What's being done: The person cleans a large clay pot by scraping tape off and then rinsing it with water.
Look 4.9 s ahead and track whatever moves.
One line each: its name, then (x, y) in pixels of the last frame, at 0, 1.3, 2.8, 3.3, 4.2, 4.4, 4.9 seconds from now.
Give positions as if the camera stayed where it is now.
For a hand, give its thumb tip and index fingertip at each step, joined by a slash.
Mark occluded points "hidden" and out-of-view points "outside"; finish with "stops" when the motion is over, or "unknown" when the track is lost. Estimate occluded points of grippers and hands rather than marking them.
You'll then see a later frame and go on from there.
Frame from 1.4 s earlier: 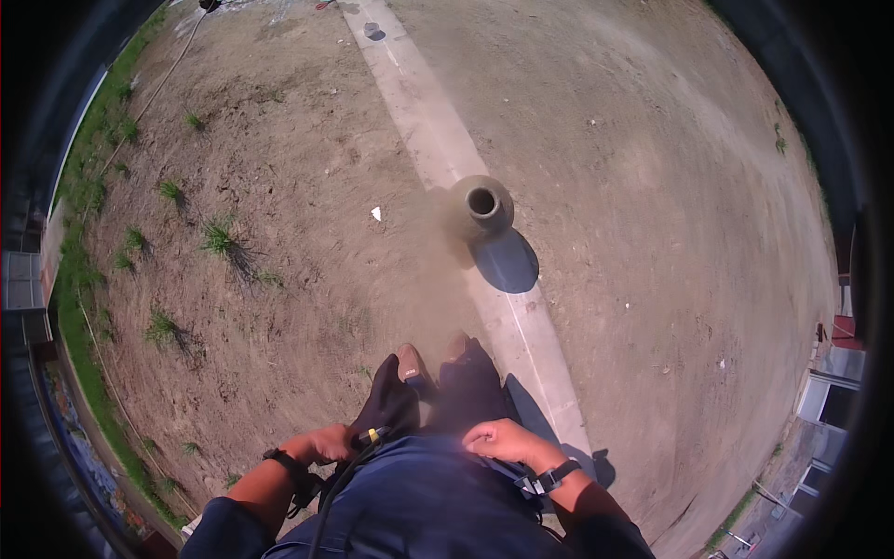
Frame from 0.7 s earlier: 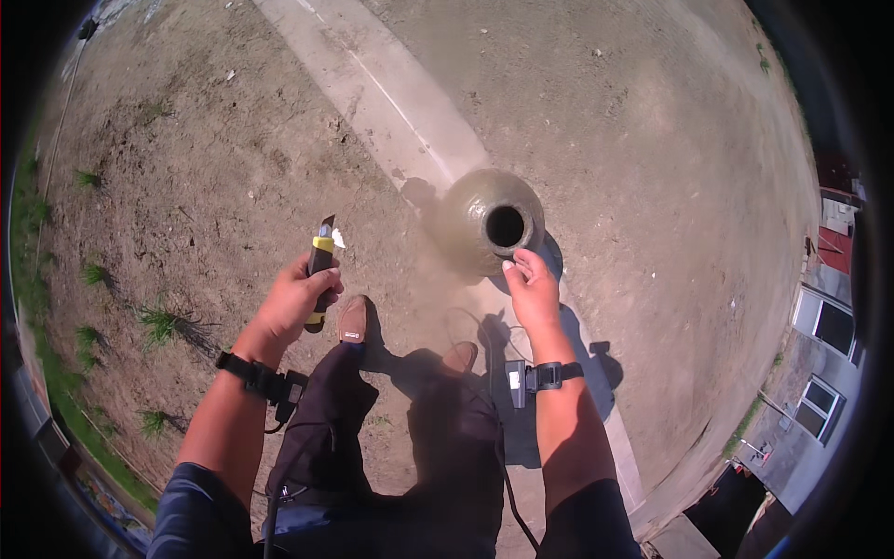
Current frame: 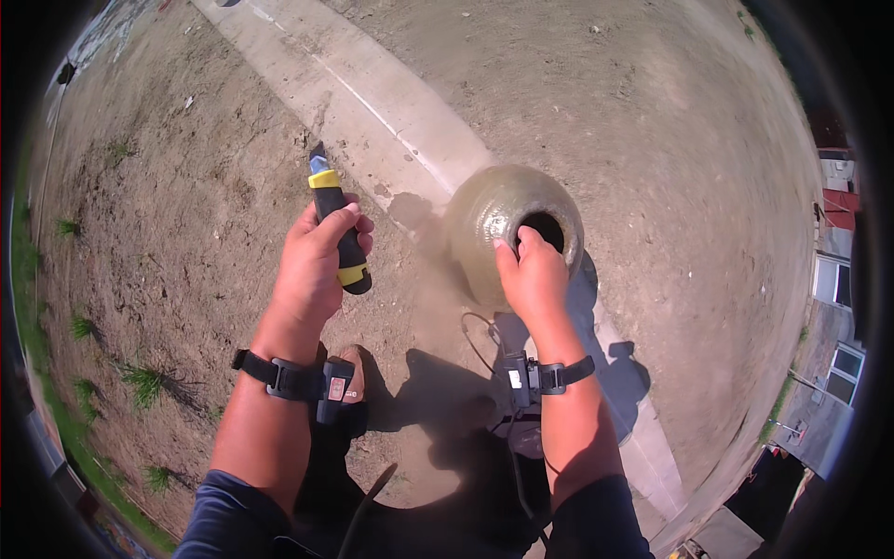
large glazed clay pot: (511, 233) (564, 262) (555, 277) (556, 280) (550, 284) (553, 284) (548, 290)
yellow and black utility knife: (337, 224) (377, 178) (398, 190) (423, 208) (489, 300) (497, 326) (499, 339)
left hand: (355, 203)/(355, 198) (401, 158)/(402, 143) (398, 152)/(414, 164) (440, 184)/(441, 197) (511, 302)/(492, 288) (511, 330)/(497, 317) (511, 346)/(499, 328)
right hand: (500, 242)/(521, 231) (626, 296)/(618, 292) (620, 304)/(605, 300) (624, 299)/(613, 296) (619, 290)/(608, 292) (621, 291)/(611, 289) (619, 283)/(609, 286)

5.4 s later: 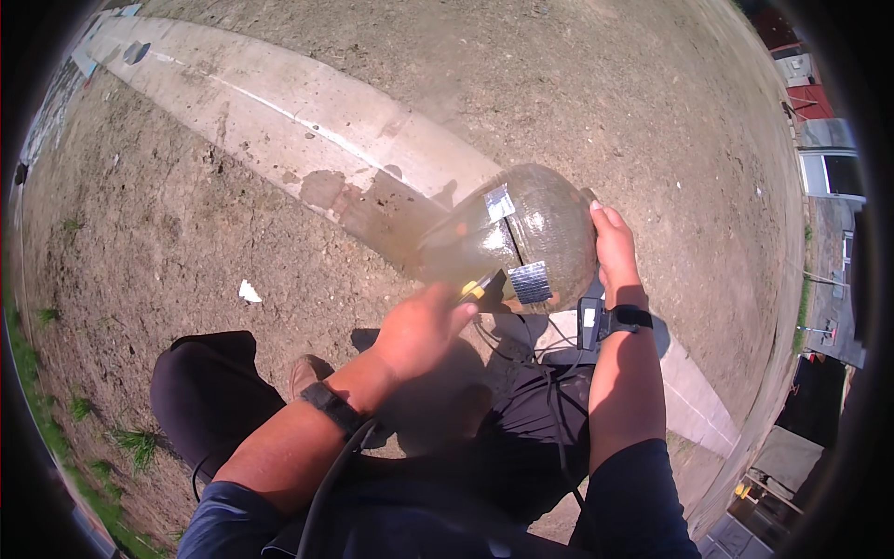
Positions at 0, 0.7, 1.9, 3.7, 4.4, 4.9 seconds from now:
yellow and black utility knife: (450, 303) (499, 295) (537, 292) (486, 314) (504, 293) (505, 292)
left hand: (470, 307)/(451, 290) (500, 291)/(513, 282) (546, 274)/(556, 273) (496, 319)/(493, 297) (502, 299)/(508, 272) (504, 300)/(513, 271)

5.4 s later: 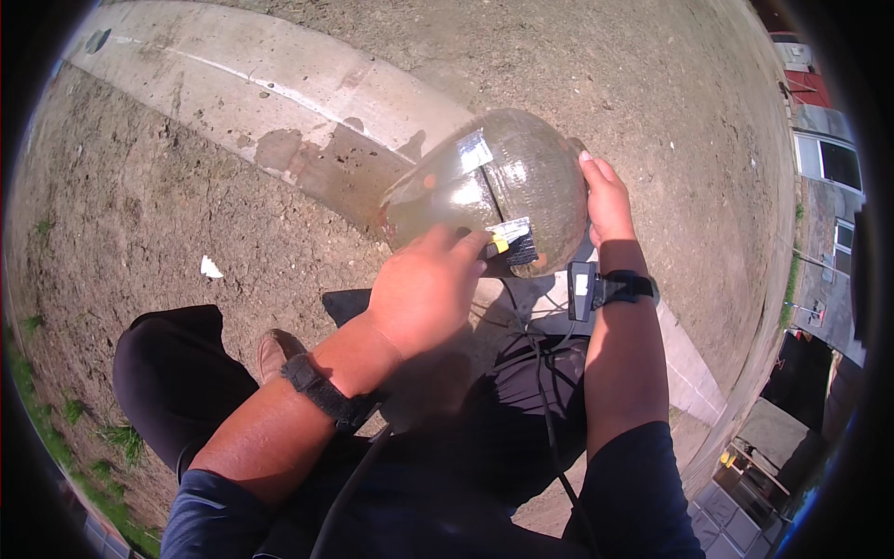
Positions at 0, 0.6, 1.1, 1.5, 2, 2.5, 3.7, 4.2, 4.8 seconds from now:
yellow and black utility knife: (478, 256) (479, 256) (479, 257) (479, 257) (475, 257) (471, 258) (443, 261) (427, 266) (435, 244)
left hand: (472, 265)/(485, 230) (475, 266)/(486, 233) (475, 265)/(485, 230) (477, 265)/(486, 231) (472, 266)/(483, 233) (468, 264)/(479, 231) (443, 266)/(455, 236) (432, 269)/(443, 240) (457, 248)/(439, 235)

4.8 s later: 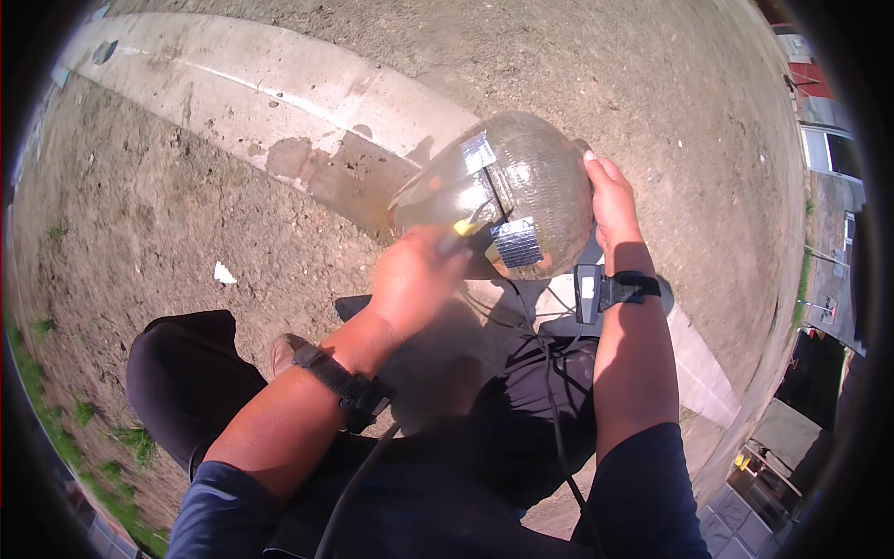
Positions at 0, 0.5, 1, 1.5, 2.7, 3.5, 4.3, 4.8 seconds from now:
yellow and black utility knife: (443, 247) (473, 257) (476, 257) (474, 258) (437, 283) (444, 280) (444, 274) (463, 232)
left hand: (465, 251)/(447, 239) (492, 259)/(466, 242) (493, 257)/(464, 246) (489, 256)/(462, 248) (451, 258)/(449, 273) (456, 248)/(459, 269) (460, 243)/(460, 262) (479, 240)/(459, 211)

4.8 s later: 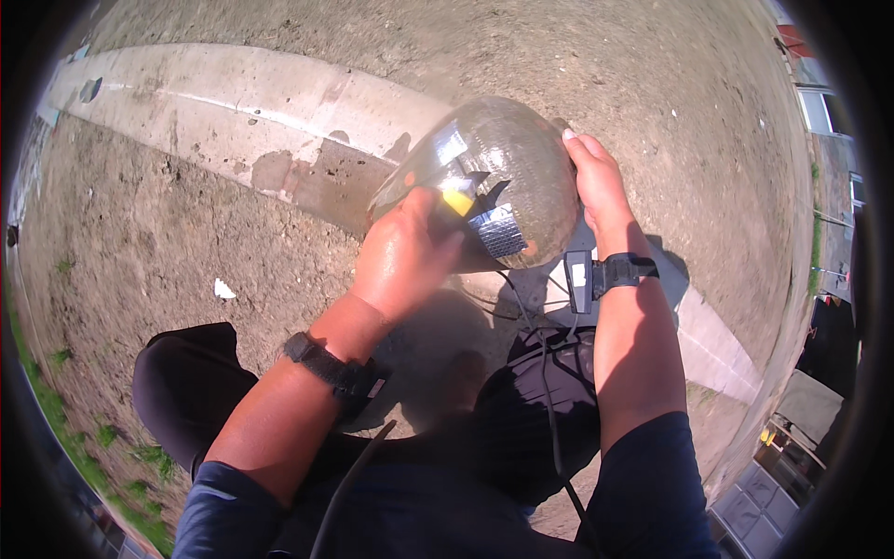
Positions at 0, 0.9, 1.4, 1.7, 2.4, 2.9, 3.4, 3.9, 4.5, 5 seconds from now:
yellow and black utility knife: (439, 228) (456, 210) (469, 196) (472, 181) (478, 133) (129, 149) (118, 211) stops
left hand: (455, 234)/(432, 206) (473, 218)/(453, 190) (495, 215)/(466, 182) (498, 198)/(485, 173) (524, 136)/(502, 104) (147, 117)/(147, 102) (126, 180)/(123, 172) (124, 188)/(121, 177) (125, 198)/(124, 178) (126, 198)/(126, 182)

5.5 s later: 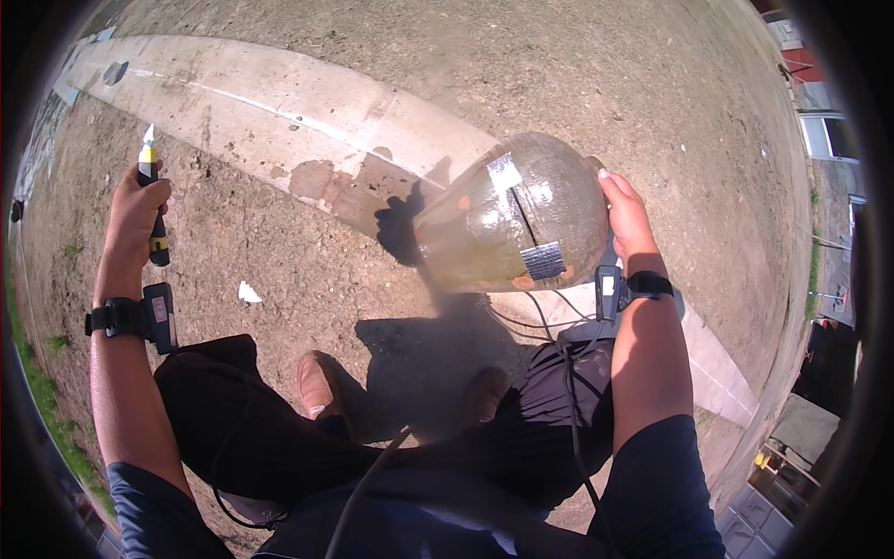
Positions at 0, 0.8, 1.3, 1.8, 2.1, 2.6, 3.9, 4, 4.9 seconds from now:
yellow and black utility knife: (152, 200) (155, 199) (154, 197) (154, 196) (159, 200) (156, 200) (160, 199) (164, 197) (300, 228)
left hand: (166, 181)/(165, 165) (171, 180)/(168, 166) (170, 168)/(166, 161) (166, 179)/(166, 159) (173, 180)/(172, 163) (171, 179)/(166, 167) (179, 173)/(174, 157) (182, 172)/(177, 158) (331, 218)/(322, 207)

